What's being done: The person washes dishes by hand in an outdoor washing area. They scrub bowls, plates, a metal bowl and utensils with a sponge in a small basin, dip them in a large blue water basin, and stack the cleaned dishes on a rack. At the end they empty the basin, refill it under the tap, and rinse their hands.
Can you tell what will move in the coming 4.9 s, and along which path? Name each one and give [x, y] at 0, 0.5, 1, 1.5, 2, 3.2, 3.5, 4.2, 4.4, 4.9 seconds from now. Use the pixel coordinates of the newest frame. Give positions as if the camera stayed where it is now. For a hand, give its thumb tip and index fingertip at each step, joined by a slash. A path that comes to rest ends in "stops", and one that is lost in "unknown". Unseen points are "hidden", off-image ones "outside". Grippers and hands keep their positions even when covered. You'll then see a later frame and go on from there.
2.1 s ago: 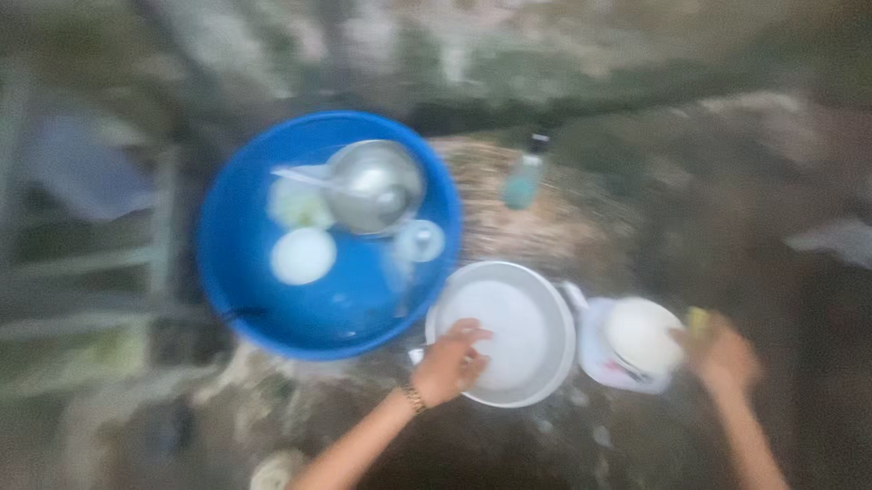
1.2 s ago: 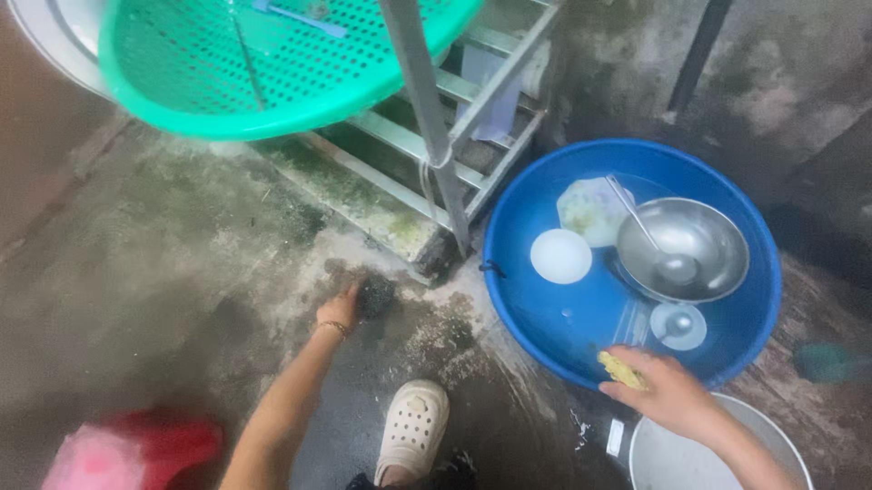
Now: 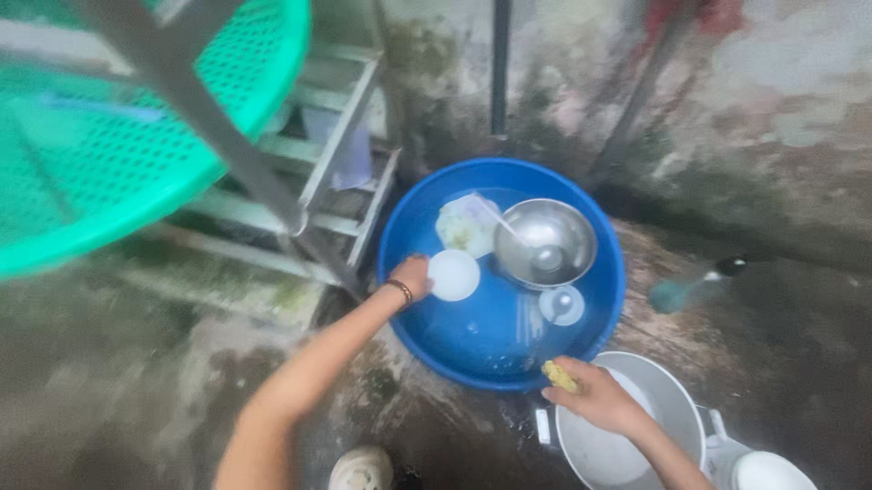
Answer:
yellow sponge: [560, 377] [610, 384] [603, 404] [583, 432] [634, 427] [630, 436] [709, 426] [671, 456] [697, 428] [697, 427]
white bowl with pink flower: [452, 275] [445, 276] [562, 274] [568, 336] [622, 393] [606, 412] [593, 420] [584, 397] stops
left hand: [436, 280]/[429, 264] [439, 271]/[446, 247] [567, 278]/[640, 274] [576, 357]/[571, 318] [633, 378]/[632, 363] [629, 394]/[622, 378] [627, 410]/[628, 403] [662, 437]/[679, 457] [678, 448]/[692, 470] [672, 460]/[680, 443]
right hand: [549, 392]/[551, 372] [586, 380]/[609, 361] [611, 418]/[592, 395] [578, 440]/[566, 415] [646, 437]/[637, 400] [636, 443]/[633, 415] [705, 427]/[697, 401] [674, 430]/[675, 403] [704, 413]/[696, 387] [703, 415]/[686, 391]

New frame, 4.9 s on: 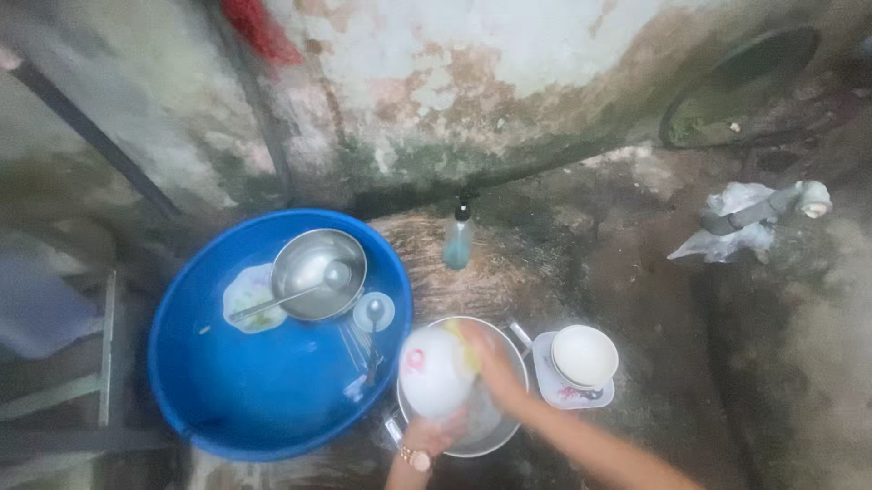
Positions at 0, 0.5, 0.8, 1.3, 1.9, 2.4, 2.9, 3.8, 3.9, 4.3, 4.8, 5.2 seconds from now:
yellow sponge: [466, 348] [446, 337] [468, 375] [477, 349] [432, 369] [443, 371] [460, 356] [440, 404] [446, 394] [463, 352] [461, 355] [445, 357]
white bowl with pink flower: [436, 370] [468, 386] [438, 363] [466, 377] [439, 362] [457, 371] [456, 374] [449, 375] [454, 382] [450, 369] [462, 380] [461, 382]
left hand: [467, 387]/[472, 367] [490, 419]/[498, 389] [447, 364]/[437, 348] [430, 364]/[433, 337] [408, 351]/[418, 335] [419, 358]/[422, 345] [424, 360]/[426, 342] [424, 358]/[423, 343] [431, 360]/[429, 348] [415, 353]/[438, 343] [421, 366]/[442, 358] [423, 373]/[440, 360]
right hand: [462, 336]/[448, 325] [437, 325]/[430, 333] [476, 348]/[449, 351] [486, 361]/[470, 330] [444, 386]/[423, 346] [447, 373]/[443, 357] [452, 382]/[441, 376] [451, 409]/[431, 387] [458, 423]/[439, 411] [448, 366]/[444, 349] [454, 362]/[449, 337] [445, 343]/[439, 340]

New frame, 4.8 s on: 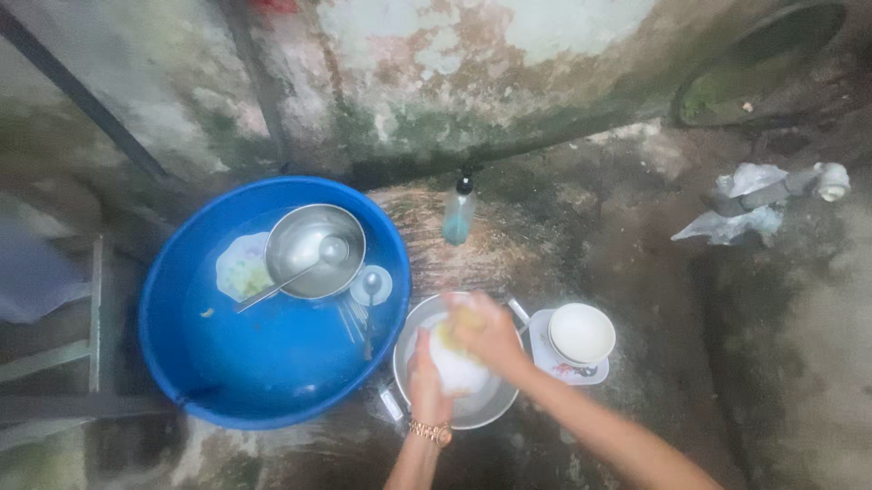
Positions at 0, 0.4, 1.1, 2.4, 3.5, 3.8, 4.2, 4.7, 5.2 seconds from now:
yellow sponge: [458, 329] [441, 331] [465, 338] [591, 345] [454, 319] [439, 372] [460, 331] [464, 328] [484, 302]
white bowl with pink flower: [458, 354] [455, 355] [446, 353] [597, 326] [585, 325] stops
metal spoon: [369, 309] [369, 309] [369, 309] [369, 309] [408, 318] [413, 337] [459, 378] [472, 376] [485, 375]
left hand: [416, 340]/[438, 332] [418, 346]/[436, 334] [412, 342]/[431, 327] [374, 320]/[376, 316] [406, 331]/[406, 323] [413, 346]/[410, 333] [457, 350]/[463, 353] [474, 365]/[469, 347] [489, 376]/[494, 379]
right hand: [451, 336]/[447, 311] [442, 318]/[436, 313] [464, 331]/[457, 320] [578, 361]/[583, 343] [443, 332]/[451, 304] [439, 383]/[421, 364] [451, 337]/[449, 323] [463, 325]/[463, 290] [475, 298]/[476, 288]

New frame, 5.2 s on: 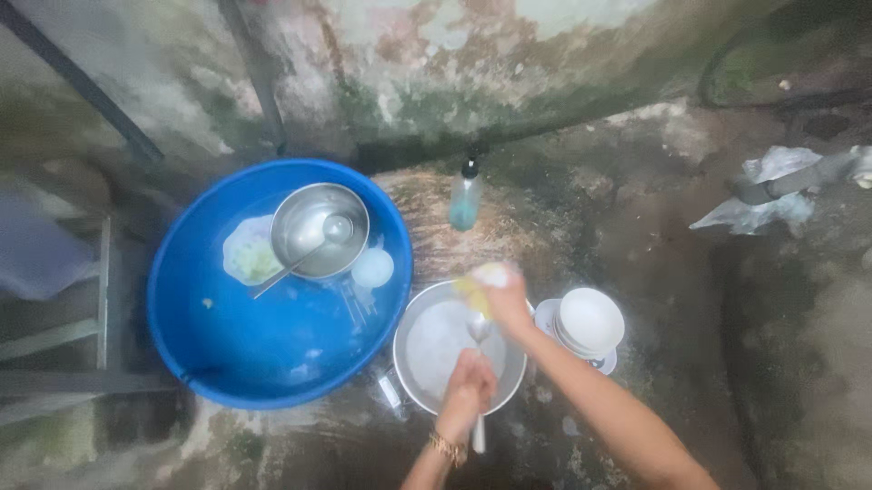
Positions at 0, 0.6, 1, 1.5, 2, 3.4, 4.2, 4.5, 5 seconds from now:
yellow sponge: [478, 289] [505, 283] [564, 318] [609, 389] [597, 317] [483, 274] [471, 319] [461, 310] [460, 324]
metal spoon: [480, 365] [494, 340] [573, 286] [601, 404] [557, 360] stops
metal ladle: [309, 255] [309, 255] [309, 255] [309, 255] [309, 255] [482, 298] [452, 322] [463, 333] [458, 325]
left hand: [481, 366]/[485, 369] [495, 371]/[510, 382] [500, 385]/[502, 361] [498, 375]/[500, 357] [327, 269]/[322, 262] [464, 339]/[472, 346] [443, 330]/[457, 348] [465, 341]/[476, 326] [453, 331]/[456, 316]
right hand: [468, 285]/[471, 274] [496, 284]/[490, 279] [558, 321]/[553, 311] [592, 379]/[598, 375] [585, 317]/[586, 305] [485, 263]/[471, 260] [475, 310]/[468, 308] [465, 300]/[463, 286] [469, 312]/[450, 316]

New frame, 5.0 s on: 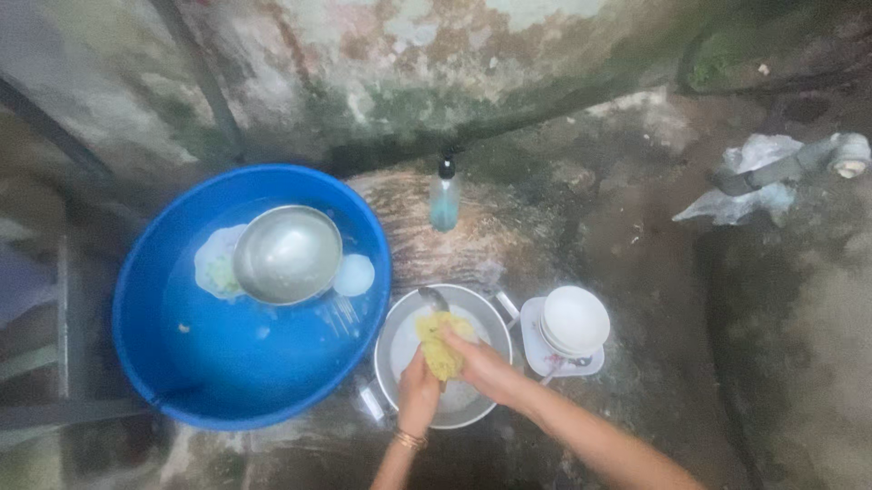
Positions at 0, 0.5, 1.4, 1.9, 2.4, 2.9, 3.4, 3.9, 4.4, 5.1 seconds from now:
yellow sponge: [441, 342] [483, 311] [464, 340] [600, 321] [629, 332] [619, 331] [545, 323] [460, 283] [465, 323] [452, 326]
metal ladle: [440, 340] [472, 351] [467, 328] [583, 316] [596, 327] [606, 326] [606, 319] stops
small white sauce dish: [353, 275] [353, 275] [353, 275] [353, 275] [353, 275] [353, 275] [345, 280] [393, 290] [447, 318] [402, 339]
left hand: [435, 348]/[438, 331] [472, 378]/[474, 359] [462, 369]/[467, 364] [456, 372]/[458, 353] [434, 369]/[436, 351] [338, 308]/[341, 302] [358, 266]/[349, 257] [391, 307]/[370, 284] [435, 336]/[412, 301] [401, 339]/[387, 327]
right hand: [451, 328]/[431, 332] [475, 291]/[483, 286] [460, 334]/[455, 331] [594, 335]/[597, 329] [614, 334]/[602, 322] [611, 337]/[600, 326] [535, 336]/[522, 310] [461, 287]/[446, 280] [453, 320]/[460, 308] [444, 333]/[462, 316]

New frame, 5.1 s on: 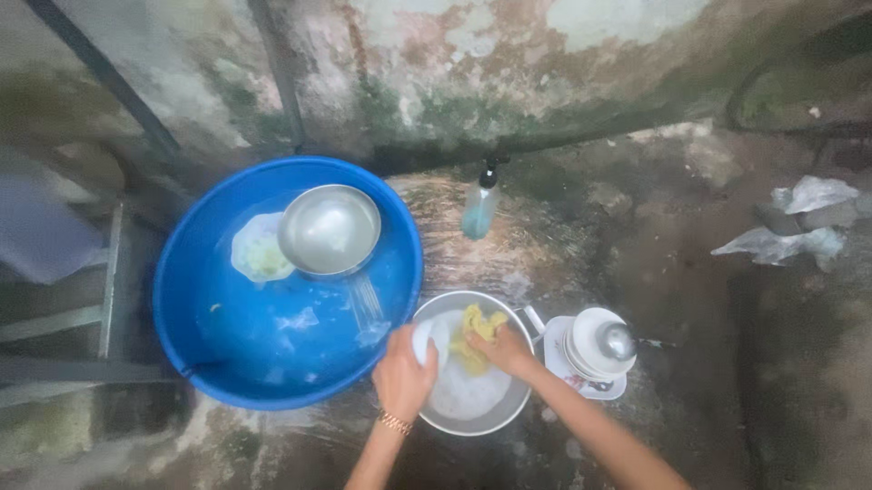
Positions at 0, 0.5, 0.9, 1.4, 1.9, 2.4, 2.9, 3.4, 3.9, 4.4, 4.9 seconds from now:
yellow sponge: [477, 336] [450, 328] [457, 392] [458, 392] [469, 392] [495, 333] [484, 335] [473, 328] [497, 336] [492, 331] [552, 268]
small white sauce dish: [429, 343] [412, 357] [421, 360] [429, 362] [447, 379] [464, 370] [468, 358] [463, 362] [475, 356] [470, 343] [527, 280]
left hand: [431, 343]/[417, 329] [398, 355]/[393, 341] [407, 358]/[402, 342] [418, 357]/[408, 345] [452, 358]/[446, 348] [452, 356]/[463, 359] [490, 374]/[493, 370] [485, 370]/[487, 387] [469, 367]/[459, 332] [465, 360]/[461, 329] [316, 286]/[284, 286]
right hand: [469, 342]/[488, 327] [455, 335]/[449, 317] [471, 400]/[448, 400] [461, 409]/[454, 389] [476, 385]/[446, 365] [483, 343]/[479, 336] [473, 334]/[464, 324] [479, 317]/[461, 316] [475, 349]/[477, 329] [476, 350]/[468, 329] [539, 282]/[549, 270]

